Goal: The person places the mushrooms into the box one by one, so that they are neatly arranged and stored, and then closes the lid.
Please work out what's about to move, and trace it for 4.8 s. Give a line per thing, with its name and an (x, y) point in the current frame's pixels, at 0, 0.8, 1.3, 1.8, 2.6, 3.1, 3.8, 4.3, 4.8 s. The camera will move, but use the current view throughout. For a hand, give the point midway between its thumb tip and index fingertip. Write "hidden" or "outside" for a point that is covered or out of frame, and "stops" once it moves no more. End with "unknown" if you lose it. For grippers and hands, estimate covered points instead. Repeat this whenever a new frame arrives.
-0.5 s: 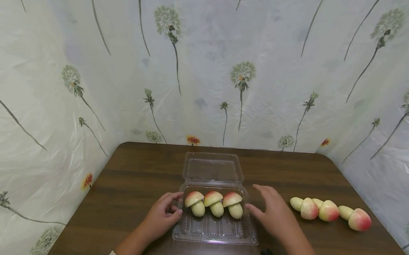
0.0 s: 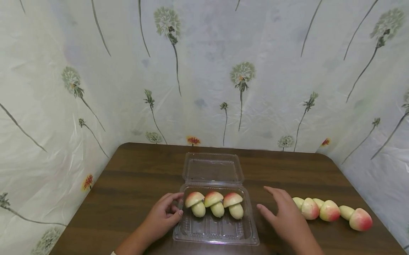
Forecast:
right hand: (266, 193) (285, 193) (301, 195) (309, 197) (330, 200) (339, 202) (356, 203) (358, 206) (360, 207)

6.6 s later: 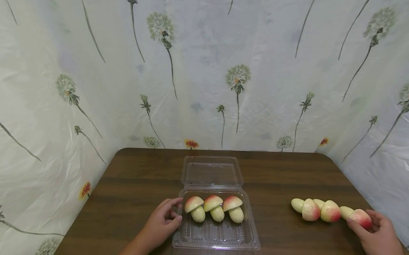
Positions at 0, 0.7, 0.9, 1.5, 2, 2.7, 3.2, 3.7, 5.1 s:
red-capped toy mushroom: (358, 217) (358, 218) (358, 217) (357, 214) (356, 214) (349, 211) (339, 208) (329, 205) (295, 205)
right hand: (360, 210) (359, 209) (359, 210) (357, 207) (357, 205) (350, 202) (340, 202) (329, 200) (297, 200)

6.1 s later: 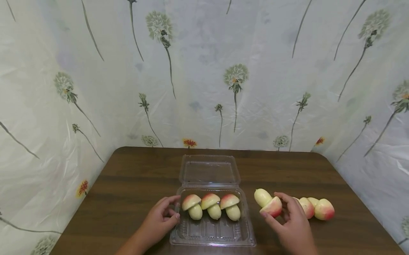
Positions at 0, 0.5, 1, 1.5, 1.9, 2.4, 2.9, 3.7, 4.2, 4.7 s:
red-capped toy mushroom: (268, 204) (260, 206) (248, 210) (235, 215) (225, 219) (218, 221) (210, 222) (203, 223) (199, 224) (194, 222)
right hand: (274, 200) (265, 202) (254, 206) (240, 213) (231, 218) (223, 219) (215, 220) (208, 220) (204, 221) (200, 220)

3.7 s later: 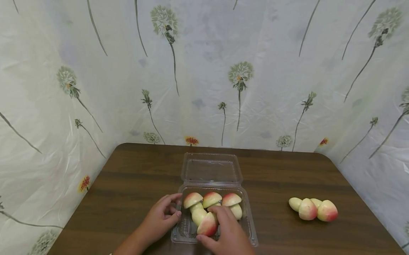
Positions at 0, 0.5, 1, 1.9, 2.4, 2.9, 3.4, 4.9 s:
red-capped toy mushroom: (204, 222) (201, 223) (196, 221) (195, 222) (191, 223) stops
right hand: (210, 219) (206, 220) (202, 219) (200, 219) (200, 220) (200, 220) (200, 219) (231, 204)

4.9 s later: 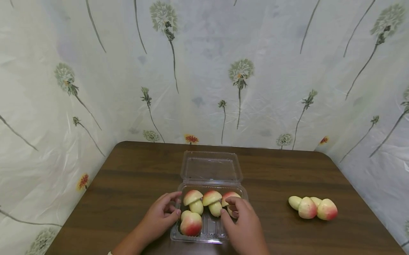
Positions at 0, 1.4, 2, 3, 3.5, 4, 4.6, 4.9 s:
right hand: (231, 202) (264, 200) (280, 199) (307, 197) (320, 197) (328, 200) (338, 200) (339, 201)

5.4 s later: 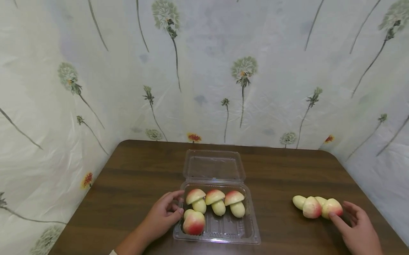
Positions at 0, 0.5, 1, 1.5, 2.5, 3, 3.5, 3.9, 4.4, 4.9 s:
red-capped toy mushroom: (330, 208) (329, 207) (329, 209) (330, 209) (334, 207) (333, 206) (324, 205) (316, 205) (297, 208) (286, 209)
red-capped toy mushroom: (309, 206) (309, 206) (309, 206) (309, 206) (309, 206) (309, 206) (309, 206) (298, 209) (302, 199) (309, 199)
right hand: (341, 201) (337, 201) (336, 204) (335, 204) (339, 202) (336, 202) (327, 203) (320, 204) (301, 206) (291, 208)

